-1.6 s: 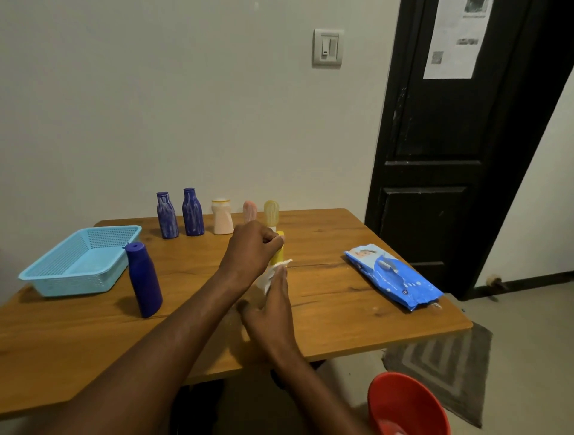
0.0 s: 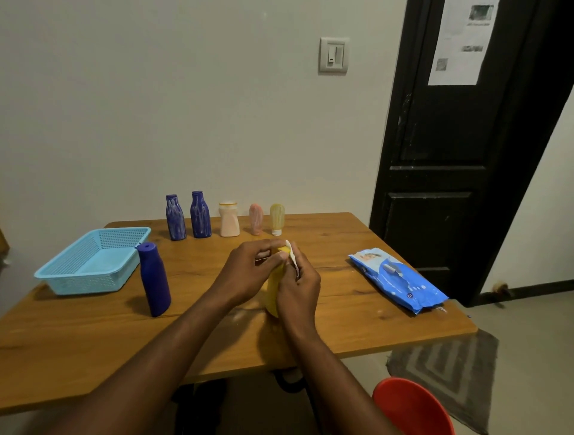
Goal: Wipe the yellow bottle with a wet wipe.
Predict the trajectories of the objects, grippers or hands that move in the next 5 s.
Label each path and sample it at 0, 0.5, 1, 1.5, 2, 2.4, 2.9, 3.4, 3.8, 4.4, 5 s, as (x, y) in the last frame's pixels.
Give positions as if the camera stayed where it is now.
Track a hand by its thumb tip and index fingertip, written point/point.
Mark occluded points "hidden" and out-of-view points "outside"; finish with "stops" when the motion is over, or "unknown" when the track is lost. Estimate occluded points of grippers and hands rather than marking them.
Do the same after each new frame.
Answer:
opaque yellow bottle: (274, 285) (284, 259) (275, 257) (270, 286) (271, 288) (272, 280) (270, 289) (270, 289) (269, 289) (269, 290) (273, 271)
white wet wipe: (292, 257) (287, 260) (281, 264) (273, 299) (262, 287) (261, 314) (263, 289) (257, 298) (282, 278) (280, 289) (267, 291)
left hand: (285, 252)/(287, 237) (282, 260)/(286, 249) (279, 260)/(282, 246) (279, 260)/(279, 248) (276, 260)/(276, 248) (279, 261)/(277, 247) stops

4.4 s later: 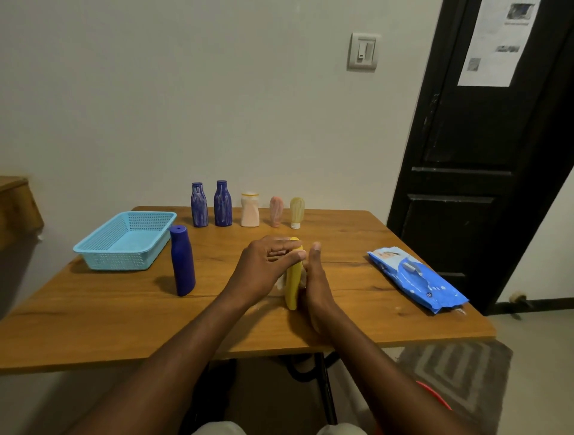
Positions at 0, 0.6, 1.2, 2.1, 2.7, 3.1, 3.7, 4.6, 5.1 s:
opaque yellow bottle: (293, 277) (297, 259) (291, 276) (294, 277) (296, 272) (294, 272) (253, 245) (207, 237) (204, 226)
white wet wipe: (302, 278) (291, 278) (292, 306) (294, 242) (300, 286) (289, 297) (252, 272) (208, 263) (210, 261)
left hand: (303, 252)/(302, 238) (305, 252)/(301, 240) (302, 251)/(299, 239) (301, 251)/(304, 236) (310, 250)/(301, 232) (311, 251)/(299, 231) (256, 228)/(259, 216) (210, 222)/(212, 219) (212, 218)/(216, 201)
right hand: (312, 241)/(279, 252) (284, 291)/(300, 267) (296, 298)/(291, 291) (303, 266)/(291, 237) (305, 275)/(296, 261) (292, 294)/(298, 272) (245, 267)/(257, 239) (210, 259)/(210, 236) (210, 256)/(218, 233)

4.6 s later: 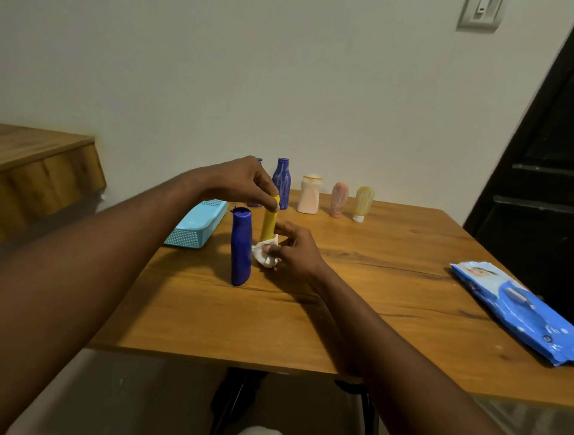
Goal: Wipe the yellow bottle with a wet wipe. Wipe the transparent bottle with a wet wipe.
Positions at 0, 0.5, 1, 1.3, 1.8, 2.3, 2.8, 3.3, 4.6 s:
white wet wipe: (265, 252) (268, 250) (362, 232) (385, 232) (379, 225) (388, 230) (397, 258) (401, 271) (392, 243)
transparent pale yellow bottle: (362, 204) (362, 204) (362, 204) (362, 204) (365, 205) (369, 212) (376, 254) (380, 268) (380, 262)
left hand: (277, 208)/(278, 204) (280, 204)/(283, 183) (353, 192)/(354, 176) (363, 191)/(364, 190) (367, 184)/(368, 184) (367, 190)/(370, 189) (383, 224)/(384, 225) (392, 243)/(393, 231) (399, 241)/(394, 242)
right hand: (269, 249)/(271, 222) (270, 245)/(280, 220) (369, 231)/(368, 226) (393, 231)/(395, 225) (389, 225)/(387, 220) (397, 228)/(398, 221) (400, 258)/(399, 242) (404, 272)/(396, 254) (349, 270)/(392, 234)

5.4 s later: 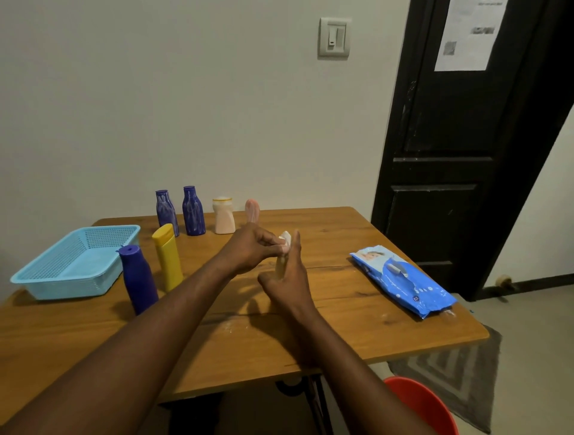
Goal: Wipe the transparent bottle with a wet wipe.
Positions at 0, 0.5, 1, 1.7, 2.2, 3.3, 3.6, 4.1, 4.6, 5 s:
white wet wipe: (285, 239) hidden hidden hidden hidden (292, 274) (291, 271) (270, 258) (273, 253) (271, 272)
transparent pale yellow bottle: (281, 265) (281, 273) (282, 265) (282, 273) (280, 274) (270, 274) (269, 272) (274, 278) (270, 274) (267, 271)
left hand: (288, 247)/(289, 245) (287, 248)/(287, 245) (288, 248)/(288, 244) (288, 248)/(287, 245) (287, 248)/(287, 245) (283, 245)/(278, 246) (272, 245)/(275, 251) (273, 247)/(279, 248) (276, 243)/(281, 257) (274, 244)/(276, 256)
right hand: (260, 275)/(299, 229) (261, 293)/(281, 263) (250, 276)/(290, 240) (276, 279)/(280, 259) (282, 244)/(305, 229) (295, 280)/(294, 260) (295, 273)/(296, 261) (264, 272)/(271, 248) (249, 267)/(277, 239) (248, 282)/(272, 253)

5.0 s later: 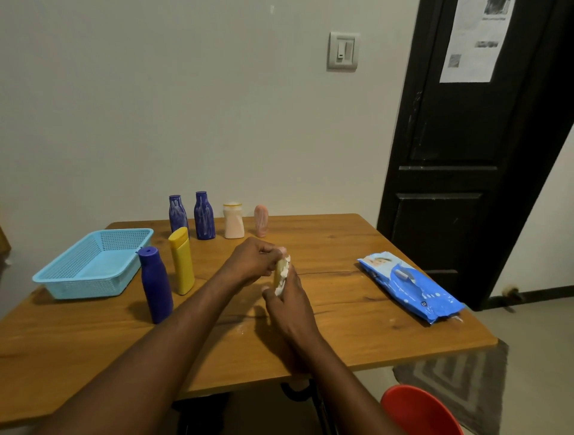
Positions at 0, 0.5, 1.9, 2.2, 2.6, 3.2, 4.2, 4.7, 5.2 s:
white wet wipe: (283, 275) (285, 262) (279, 278) (280, 294) (284, 288) (290, 273) (299, 285) (287, 276) (287, 268)
right hand: (261, 284)/(283, 257) (252, 284)/(277, 256) (290, 273)/(286, 263) (290, 299)/(280, 294) (287, 286)/(273, 277) (272, 286)/(298, 254) (302, 294)/(291, 283) (289, 277)/(277, 270) (288, 269)/(303, 248)

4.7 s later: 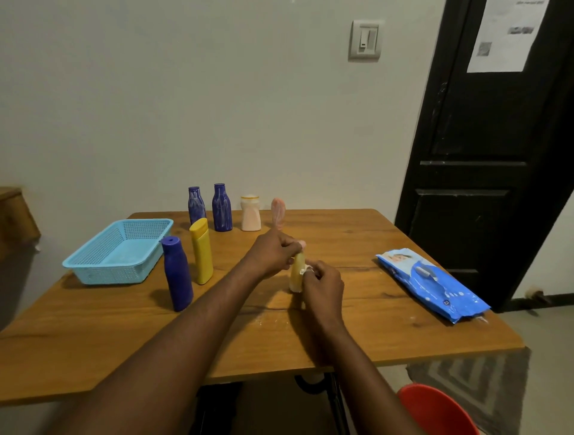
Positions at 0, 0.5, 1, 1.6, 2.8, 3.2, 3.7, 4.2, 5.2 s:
white wet wipe: (306, 270) (305, 261) (301, 280) (304, 267) (306, 283) (308, 252) (313, 255) (312, 273) (305, 289)
left hand: (303, 242)/(301, 253) (303, 242)/(302, 253) (304, 241)/(302, 251) (303, 242)/(301, 253) (305, 243)/(303, 253) (305, 243)/(304, 254) (305, 245)/(310, 245) (306, 249)/(307, 244) (309, 267)/(300, 242)
right hand: (307, 271)/(296, 263) (307, 262)/(322, 242) (310, 273)/(327, 251) (309, 262)/(305, 248) (311, 276)/(300, 270) (311, 251)/(301, 246) (315, 254)/(307, 245) (313, 270)/(308, 263) (307, 286)/(295, 277)

